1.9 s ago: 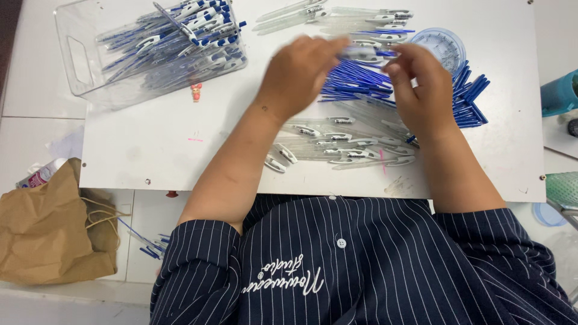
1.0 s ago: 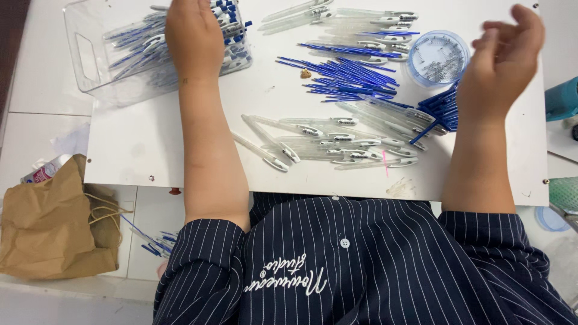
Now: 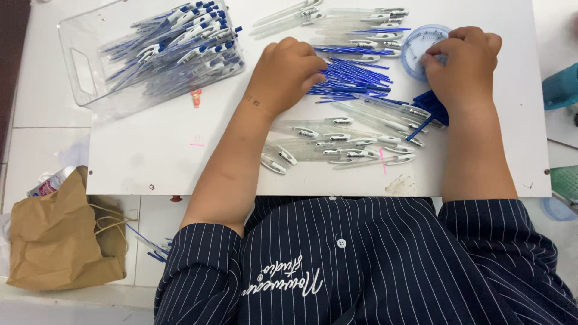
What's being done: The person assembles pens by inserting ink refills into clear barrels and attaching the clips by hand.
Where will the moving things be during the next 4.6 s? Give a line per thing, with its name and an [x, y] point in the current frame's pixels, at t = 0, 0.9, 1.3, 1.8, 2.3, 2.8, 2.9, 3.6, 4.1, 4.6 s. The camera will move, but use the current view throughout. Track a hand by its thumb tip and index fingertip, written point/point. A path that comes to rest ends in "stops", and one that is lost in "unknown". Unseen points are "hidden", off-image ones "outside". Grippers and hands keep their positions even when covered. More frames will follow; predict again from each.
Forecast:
clear pen barrel with white clip: hidden hidden hidden [372, 44] [375, 44] [364, 46] [358, 44] [351, 35] [349, 22] [350, 22]
thin blue ink refill: hidden hidden hidden hidden hidden hidden hidden hidden [422, 10] [425, 23]
left hand: [321, 78]/[322, 70] [341, 91]/[347, 100] [342, 62]/[345, 66] [324, 49]/[329, 49] [326, 49]/[331, 51] [325, 56]/[329, 45] [316, 49]/[320, 48] [309, 47]/[316, 45] [305, 39]/[312, 31] [303, 38]/[310, 29]
right hand: [426, 57]/[428, 53] [418, 51]/[423, 52] [435, 38]/[438, 39] [445, 28]/[451, 35] [436, 30]/[442, 37] [412, 41]/[407, 45] [402, 48]/[396, 46] [383, 77]/[381, 75] [461, 30]/[452, 27] [472, 28]/[463, 23]

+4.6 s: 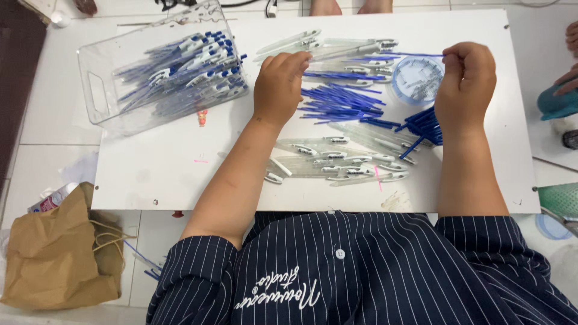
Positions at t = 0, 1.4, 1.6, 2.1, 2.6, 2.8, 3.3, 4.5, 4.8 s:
clear pen barrel with white clip: [346, 52] [360, 65] [361, 70] [362, 63] [361, 60] [362, 61] [365, 59] [365, 66] [364, 66]
thin blue ink refill: [413, 54] [399, 63] [378, 71] [365, 61] [364, 59] [366, 60] [369, 57] hidden hidden
dark blue pen plunger: hidden hidden hidden hidden [405, 121] [404, 120] [398, 77] [423, 54] [420, 58]
left hand: [303, 66]/[310, 58] [316, 72]/[323, 68] [318, 76]/[326, 73] [319, 73]/[325, 71] [318, 70]/[323, 71] [318, 70]/[324, 71] [322, 73]/[327, 71] [316, 77]/[327, 78] [314, 77]/[324, 80]
right hand: [455, 59]/[446, 55] [440, 62]/[433, 60] [421, 66]/[410, 64] [429, 61]/[427, 41] [403, 126]/[397, 125] [400, 124]/[396, 123] [413, 91]/[409, 87] [448, 63]/[441, 56] [442, 65]/[435, 60]

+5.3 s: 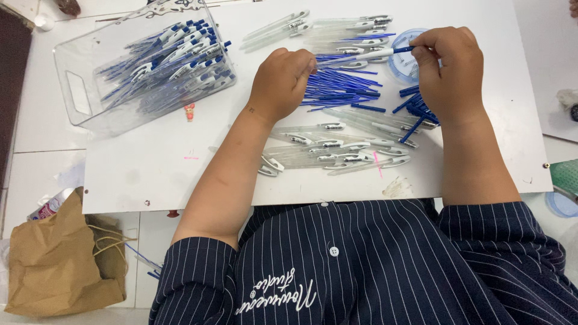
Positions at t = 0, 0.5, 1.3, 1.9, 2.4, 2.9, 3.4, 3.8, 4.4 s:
clear pen barrel with white clip: [353, 58] [352, 59] [354, 59] [357, 62] [354, 64] [358, 63] [231, 43] [139, 28] hidden
left hand: [304, 65]/[311, 73] [306, 59]/[313, 66] [309, 63]/[313, 69] [309, 67]/[315, 72] [310, 65]/[314, 72] [313, 67]/[315, 77] [198, 28]/[196, 15] [128, 57]/[131, 43] [291, 50]/[286, 50]
right hand: [422, 48]/[413, 45] [416, 53]/[411, 48] [402, 57]/[398, 56] [405, 52]/[397, 72] [398, 61]/[388, 53] [407, 55]/[402, 24] [504, 29]/outside [501, 47]/[482, 12] [388, 67]/[390, 61]

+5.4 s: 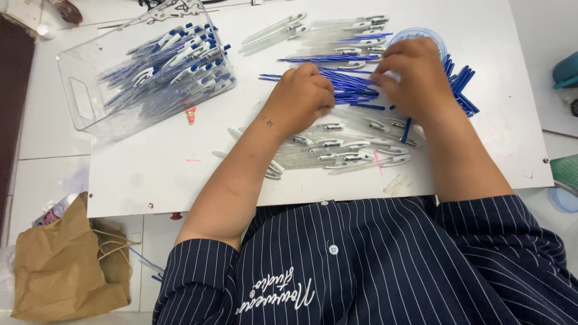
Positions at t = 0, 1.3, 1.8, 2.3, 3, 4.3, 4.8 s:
clear pen barrel with white clip: [332, 112] [352, 55] [352, 61] [349, 48] [339, 35] [341, 42] [345, 51]
thin blue ink refill: hidden hidden hidden hidden [386, 55] [339, 43] [347, 51]
left hand: [328, 105]/[329, 106] [304, 65]/[310, 65] [311, 70]/[326, 64] [303, 68]/[321, 59] [295, 67]/[311, 57] [296, 67]/[313, 57] [294, 70]/[316, 59]
right hand: [372, 74]/[376, 73] [405, 49]/[400, 47] [399, 53]/[393, 51] [401, 50]/[380, 64] [393, 56]/[387, 59] [461, 34]/[457, 28] [458, 66]/[438, 63]

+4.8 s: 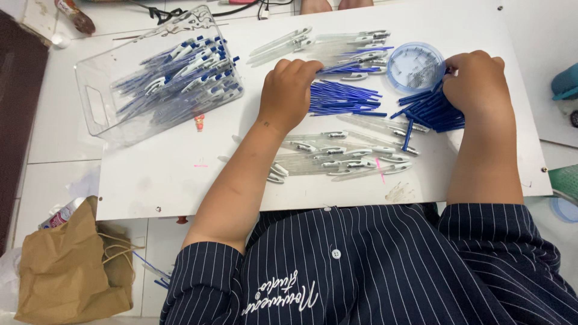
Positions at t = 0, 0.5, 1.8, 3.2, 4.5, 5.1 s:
clear pen barrel with white clip: [350, 62] [349, 64] [345, 63] [352, 62] [357, 70] [168, 29]
left hand: [300, 80]/[321, 70] [301, 81]/[320, 71] [298, 82]/[316, 71] [311, 77]/[323, 70] [318, 80]/[326, 76] [145, 54]/[152, 38]
right hand: [460, 77]/[440, 74] [455, 68]/[445, 66] [449, 55]/[468, 73] [439, 39]/[427, 36] [401, 60]/[398, 71] [457, 45]/[446, 35]

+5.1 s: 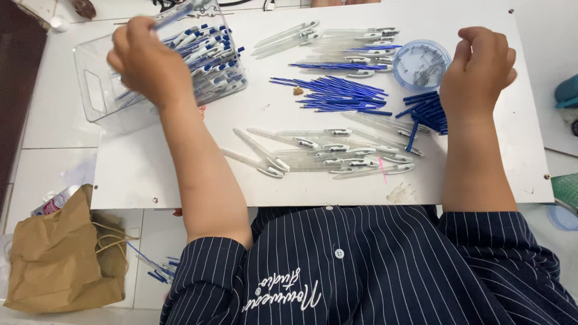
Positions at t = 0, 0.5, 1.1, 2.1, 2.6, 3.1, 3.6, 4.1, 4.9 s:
clear pen barrel with white clip: hidden hidden hidden [279, 140] [334, 61] [339, 60] [341, 61] [341, 61] [344, 55]
pile of clear pen barrels: [337, 152] [337, 152] [338, 148] [345, 140] stops
left hand: [150, 40]/[157, 24] [203, 30]/[209, 12] [288, 160]/[290, 126] [270, 136]/[269, 135] [296, 76]/[312, 65] [316, 68]/[327, 61] [317, 74]/[330, 65] [318, 72]/[329, 63] [314, 69]/[324, 58]
right hand: [468, 47]/[458, 36] [433, 55]/[435, 45] [433, 52]/[437, 43] [413, 61]/[413, 62] [414, 55]/[407, 52] [394, 46]/[389, 48] [389, 49]/[385, 47] [385, 55]/[384, 49] [374, 56]/[369, 52]

